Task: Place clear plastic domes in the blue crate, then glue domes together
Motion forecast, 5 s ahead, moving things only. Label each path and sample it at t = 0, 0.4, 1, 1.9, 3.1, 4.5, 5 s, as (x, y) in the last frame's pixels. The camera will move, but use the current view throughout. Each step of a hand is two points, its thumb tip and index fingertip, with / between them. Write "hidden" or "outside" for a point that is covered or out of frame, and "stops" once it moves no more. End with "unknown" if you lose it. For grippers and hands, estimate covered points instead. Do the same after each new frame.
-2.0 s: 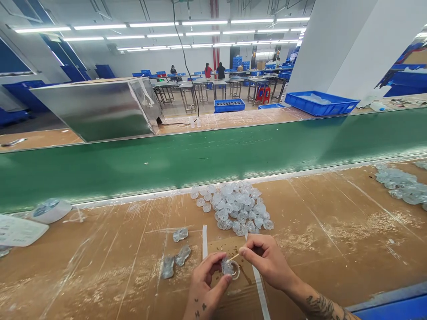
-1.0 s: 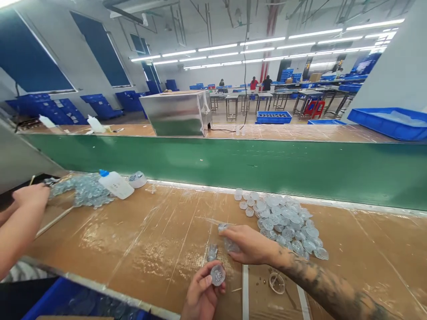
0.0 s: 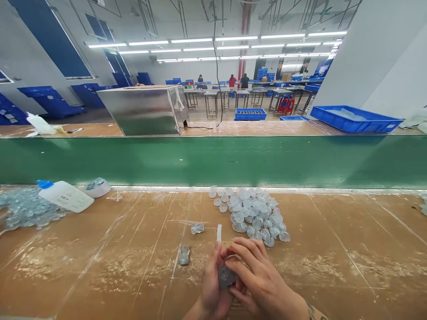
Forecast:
thin wooden glue stick: (245, 267) (245, 267) (245, 267) (245, 267) (253, 254) stops
round clear plastic dome: (225, 278) hidden hidden (319, 238) (323, 243) stops
round clear plastic dome: hidden hidden hidden (232, 226) (240, 259) (242, 266) (239, 264)
oblong translucent plastic shell: (226, 276) (236, 283) (276, 261) (319, 238) (323, 242) stops
left hand: (222, 243)/(239, 257) (228, 261)/(239, 243) (263, 256)/(259, 235) (233, 230)/(231, 230) (246, 269)/(242, 251) (244, 276)/(241, 258) (242, 273)/(238, 256)
right hand: (236, 283)/(229, 269) (237, 282)/(232, 264) (263, 275)/(252, 251) (309, 238)/(306, 233) (271, 242)/(263, 263) (275, 239)/(268, 260) (271, 241)/(269, 262)

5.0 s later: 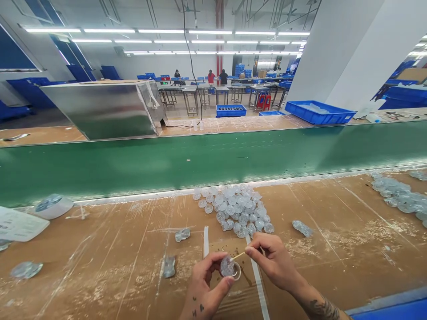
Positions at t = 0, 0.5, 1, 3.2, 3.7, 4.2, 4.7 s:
thin wooden glue stick: (239, 255) (237, 266) (237, 266) (237, 266) (237, 266) (238, 266) (244, 262)
round clear plastic dome: (227, 266) (199, 279) (182, 288) hidden (296, 237) (297, 233) (297, 233)
round clear plastic dome: hidden hidden hidden hidden (227, 223) (212, 234) (216, 253)
oblong translucent plastic shell: (182, 235) (182, 235) (187, 250) hidden (296, 237) (297, 233) (297, 233)
left hand: (230, 275)/(226, 257) (203, 285)/(203, 271) (178, 296)/(190, 273) (232, 278)/(230, 229) (222, 230)/(227, 221) (214, 237)/(215, 225) (213, 258)/(216, 244)
right hand: (253, 241)/(255, 259) (213, 242)/(216, 240) (176, 250)/(178, 247) (228, 273)/(234, 278) (291, 239)/(296, 231) (251, 260)/(240, 268) (248, 251)/(251, 268)

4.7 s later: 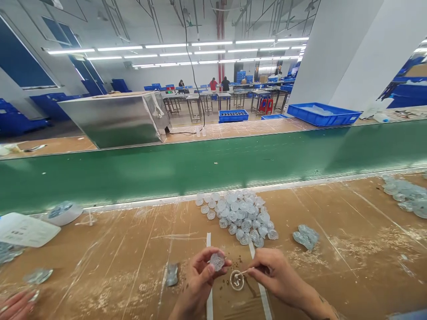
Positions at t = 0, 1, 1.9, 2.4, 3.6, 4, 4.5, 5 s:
thin wooden glue stick: (246, 271) (242, 269) (244, 263) (244, 265) (200, 306) hidden hidden hidden
round clear plastic dome: (217, 261) (228, 262) (234, 277) (236, 281) (192, 297) (172, 305) (203, 310) (214, 290)
oblong translucent plastic shell: (172, 275) (172, 275) (172, 275) (172, 275) (167, 273) (185, 290) (215, 300) (217, 286)
left hand: (214, 266)/(217, 252) (229, 276)/(225, 255) (233, 289)/(231, 266) (235, 292)/(233, 270) unknown
right hand: (248, 260)/(253, 278) (257, 256)/(260, 279) (259, 246)/(262, 269) (256, 246)/(262, 273) (178, 266)/(168, 270) (194, 288)/(194, 279) (228, 300)/(219, 297) (229, 292)/(217, 279)

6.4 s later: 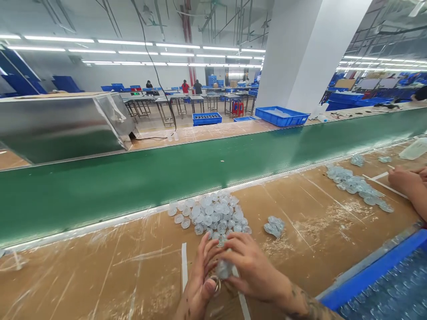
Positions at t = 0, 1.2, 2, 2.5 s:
thin wooden glue stick: hidden (219, 282) (215, 270) (218, 268)
round clear plastic dome: (224, 269) (267, 234) stops
round clear plastic dome: hidden (192, 259) (208, 271) (203, 270)
oblong translucent plastic shell: (224, 269) (267, 234) stops
left hand: (208, 276)/(207, 237) (190, 266)/(194, 249) (209, 283)/(207, 262) (204, 281)/(198, 257)
right hand: (232, 272)/(223, 260) (222, 276)/(222, 280) (220, 252)/(228, 273) (222, 249)/(233, 272)

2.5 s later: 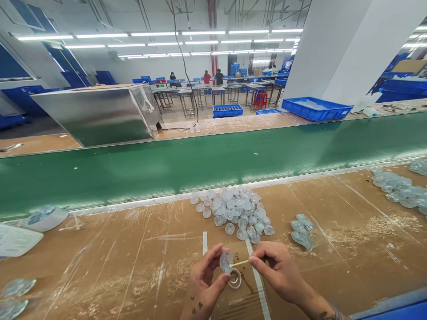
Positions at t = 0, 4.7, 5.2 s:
round clear plastic dome: (226, 261) hidden (249, 283)
left hand: (228, 272)/(221, 247) (223, 274)/(224, 231) (224, 269)/(232, 229)
right hand: (254, 247)/(258, 270) (224, 287)/(236, 286) (249, 281)/(251, 274)

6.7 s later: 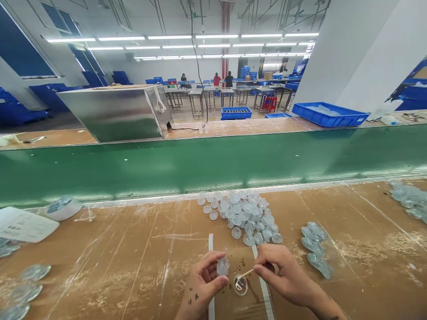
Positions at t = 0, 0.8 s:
right hand: (257, 256)/(260, 276) (264, 264)/(257, 281)

